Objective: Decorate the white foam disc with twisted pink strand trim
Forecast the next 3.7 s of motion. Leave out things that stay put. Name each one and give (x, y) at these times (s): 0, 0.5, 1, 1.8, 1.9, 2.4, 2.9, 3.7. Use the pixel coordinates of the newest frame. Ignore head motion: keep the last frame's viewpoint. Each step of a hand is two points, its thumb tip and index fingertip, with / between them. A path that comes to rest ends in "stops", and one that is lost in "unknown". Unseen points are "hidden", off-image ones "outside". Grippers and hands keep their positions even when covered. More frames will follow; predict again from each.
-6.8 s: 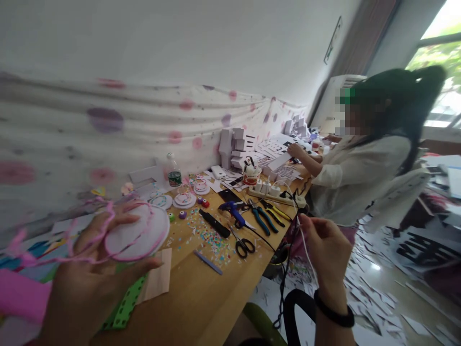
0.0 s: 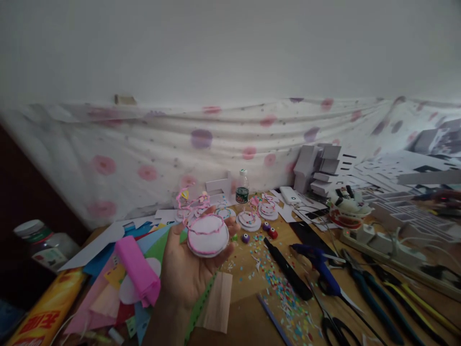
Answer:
white foam disc with pink trim: (208, 235) (204, 227) (190, 231) (210, 264) (218, 275) (237, 282) (242, 286) (222, 280)
blue hot glue gun: (318, 266) (318, 266) (318, 266) (394, 335) outside outside outside outside
left hand: (192, 219)/(213, 205) (186, 217)/(199, 198) (184, 233)/(184, 196) (176, 258)/(213, 205) (184, 272)/(220, 213) (202, 286)/(241, 229) (209, 294)/(244, 236) (179, 250)/(235, 225)

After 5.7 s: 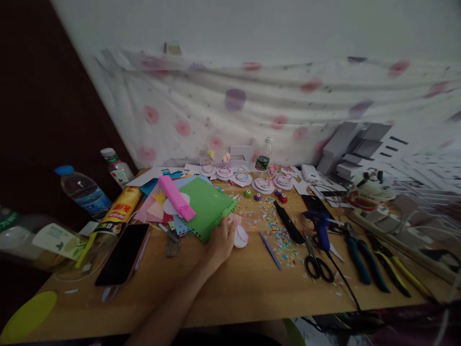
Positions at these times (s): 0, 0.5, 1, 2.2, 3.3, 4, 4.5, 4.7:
short pink paper strip: hidden hidden hidden (230, 193) (228, 281) (239, 293) (243, 287) (240, 287)
left hand: (236, 223)/(233, 221) (228, 222)/(226, 219) (223, 218)/(228, 216) (221, 204)/(225, 203) (220, 267)/(211, 271) (228, 289)/(225, 300) (229, 278)/(226, 292) (227, 273)/(224, 292)

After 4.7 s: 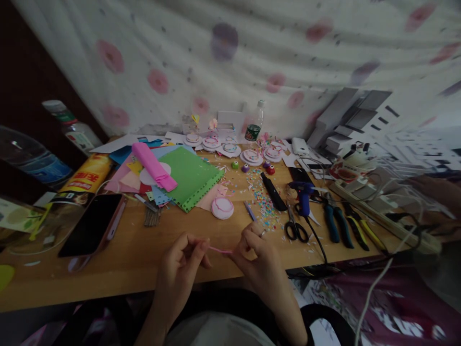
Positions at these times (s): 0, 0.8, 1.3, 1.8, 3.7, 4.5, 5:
blue hot glue gun: (303, 194) (303, 194) (303, 194) (303, 194) (266, 234) (264, 234) (268, 237)
short pink paper strip: (220, 250) (222, 264) (213, 258) (221, 254) (223, 218) (224, 220) (219, 220)
left hand: (206, 238)/(203, 256) (216, 260)/(216, 279) (202, 242)/(201, 280) (220, 251)/(220, 253) (220, 221)/(217, 224) (220, 223)/(218, 227) (221, 219)/(217, 221)
right hand: (229, 247)/(244, 260) (217, 265)/(227, 273) (214, 256)/(221, 267) (213, 257)/(222, 267) (263, 256)/(256, 255) (260, 256)/(262, 260) (268, 257)/(257, 251)

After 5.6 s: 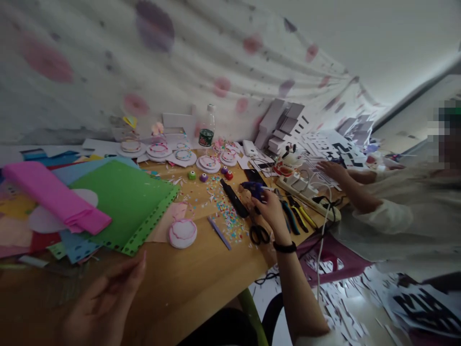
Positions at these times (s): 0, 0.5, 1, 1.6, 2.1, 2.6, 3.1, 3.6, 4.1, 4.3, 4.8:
short pink paper strip: (144, 254) (156, 247) (102, 151) (95, 124) (114, 128) (128, 132) (138, 134) (132, 135) (144, 134) (147, 133) (139, 136)
purple tweezers: (220, 233) (214, 224) (233, 168) (154, 130) (151, 137) (156, 135) (155, 136) (160, 132) (155, 131) (153, 131) (149, 124)
left hand: (140, 265)/(127, 263) (152, 254)/(143, 252) (80, 168)/(79, 158) (69, 145)/(75, 134) unknown
right hand: (254, 196)/(258, 195) (213, 221)/(216, 227) (247, 162)/(234, 172) (151, 138)/(145, 124) (141, 140)/(145, 149) (152, 142)/(157, 148) (150, 140)/(157, 148) (156, 134)/(165, 149) (151, 130)/(164, 150) (147, 133)/(162, 151) (142, 134)/(158, 141)

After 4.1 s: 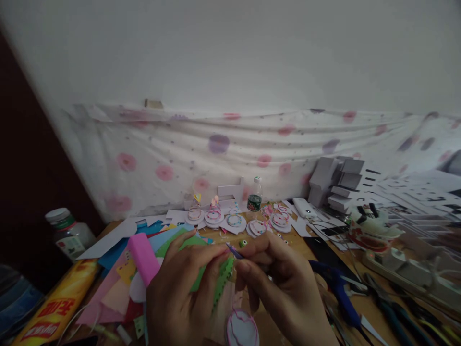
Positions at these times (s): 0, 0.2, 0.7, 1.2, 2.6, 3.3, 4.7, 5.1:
short pink paper strip: (226, 249) (229, 250) (223, 251) (223, 253) (216, 259) (224, 254) (222, 260) (224, 269)
purple tweezers: (237, 254) (236, 255) (236, 254) (236, 259) (242, 259) (242, 261) (239, 264) (241, 269)
left hand: (215, 254)/(226, 254) (216, 254)/(228, 261) (213, 249)/(225, 268) (211, 251)/(222, 278) (219, 251)/(217, 249) (223, 257)/(225, 282) (213, 251)/(224, 281) (215, 250)/(216, 297)
right hand: (237, 257)/(240, 264) (235, 261)/(240, 267) (233, 264)/(240, 264) (231, 268)/(240, 269) (235, 262)/(245, 270) (237, 269)/(238, 271) (236, 274)/(240, 272) (236, 278)/(239, 275)

